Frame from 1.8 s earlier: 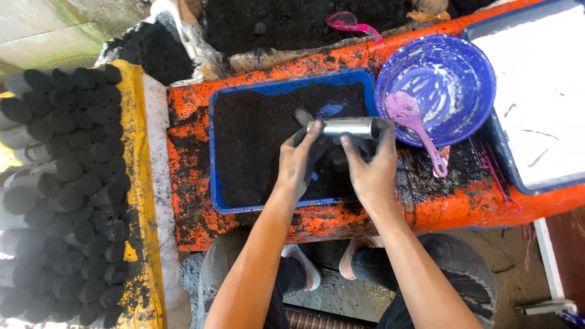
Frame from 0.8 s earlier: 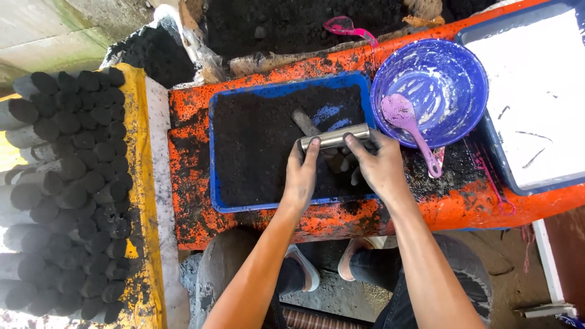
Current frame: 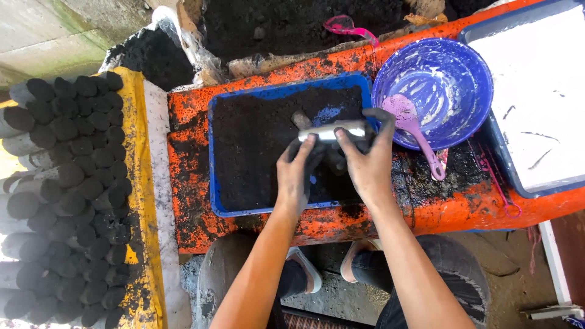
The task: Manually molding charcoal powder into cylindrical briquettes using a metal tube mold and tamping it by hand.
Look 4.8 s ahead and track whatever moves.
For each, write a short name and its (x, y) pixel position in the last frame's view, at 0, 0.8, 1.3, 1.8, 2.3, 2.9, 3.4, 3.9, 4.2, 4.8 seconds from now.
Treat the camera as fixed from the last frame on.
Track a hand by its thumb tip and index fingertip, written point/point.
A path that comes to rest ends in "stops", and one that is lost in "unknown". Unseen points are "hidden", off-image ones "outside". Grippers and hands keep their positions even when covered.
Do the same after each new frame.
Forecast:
shiny metal tube mold: (333, 133) (287, 144) (311, 151) (287, 139) (307, 141) (294, 135) (308, 146) (300, 137) (295, 134) (313, 162)
short black charcoal briquette: hidden hidden hidden hidden hidden hidden hidden (287, 102) (280, 98) (341, 146)
left hand: (315, 133)/(302, 138) (289, 101)/(265, 119) (297, 108)/(273, 126) (272, 112)/(260, 130) (310, 114)/(284, 127) (297, 112)/(274, 129) (309, 119)/(285, 136) (306, 112)/(287, 122) (298, 107)/(282, 116) (331, 167)/(321, 142)
right hand: (339, 131)/(364, 115) (298, 172)/(300, 137) (315, 149)/(321, 145) (299, 178)/(293, 155) (311, 184)/(321, 184) (305, 186)/(306, 156) (323, 189)/(323, 183) (306, 189)/(312, 176) (322, 169)/(317, 157) (322, 142)/(327, 135)

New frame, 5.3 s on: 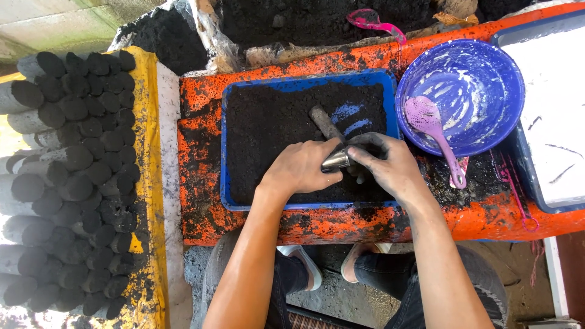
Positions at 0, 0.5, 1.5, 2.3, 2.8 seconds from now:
shiny metal tube mold: (327, 163) (317, 155) (354, 129) (376, 141) (387, 126)
short black charcoal briquette: (360, 152) (371, 147) hidden hidden hidden
left hand: (345, 173)/(337, 144) (334, 165)/(326, 135) (326, 117)/(331, 132) (336, 118)/(320, 118) (363, 151)/(356, 119)
right hand: (349, 148)/(349, 145) (364, 144)/(369, 136) (353, 134)/(377, 118) (352, 144)/(374, 125) (375, 130)/(395, 120)

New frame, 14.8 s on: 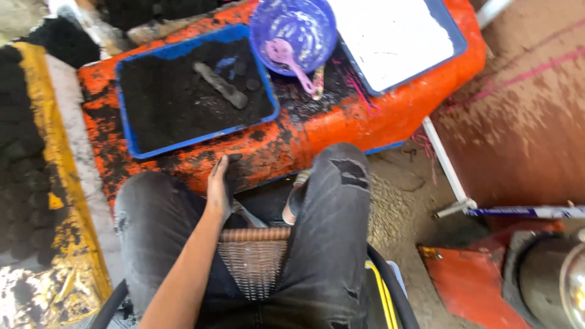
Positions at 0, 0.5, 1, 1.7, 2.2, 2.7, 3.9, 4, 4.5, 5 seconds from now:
shiny metal tube mold: hidden hidden (239, 79) (157, 88) (180, 95) (192, 106) (117, 58) (118, 57) (129, 60) (127, 58)
charcoal-stained tamping rod: (220, 85) (220, 85) (220, 85) (208, 81) (200, 49) stops
short black charcoal briquette: (239, 69) (239, 69) (239, 69) (239, 69) (239, 69) (239, 69) (239, 69) (239, 69) (216, 71) hidden
left hand: (226, 155)/(238, 154) (134, 97)/(143, 96) (116, 76)/(118, 71) (155, 91)/(147, 74) (171, 82)/(163, 65) (189, 113)/(192, 93) (122, 61)/(113, 57) (122, 61)/(113, 57) (134, 63)/(124, 58) (132, 61)/(123, 58)

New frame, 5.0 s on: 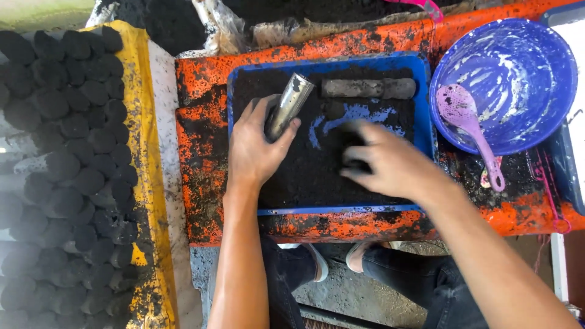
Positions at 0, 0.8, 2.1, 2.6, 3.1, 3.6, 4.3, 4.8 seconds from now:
shiny metal tube mold: (289, 107) (297, 108) (277, 94) (282, 96) (295, 102) (292, 97) (287, 88) (289, 97)
left hand: (300, 117)/(280, 100) (308, 119)/(286, 99) (289, 99)/(269, 96) (290, 99)/(271, 97) (307, 106)/(282, 100) (307, 105)/(284, 97) (299, 94)/(281, 88) (303, 106)/(281, 91)
right hand: (346, 176)/(344, 147) (341, 181)/(319, 159) (364, 174)/(358, 159) (328, 181)/(318, 131) (350, 187)/(348, 148) (323, 170)/(318, 121) (310, 123)/(328, 131) (346, 182)/(350, 165)

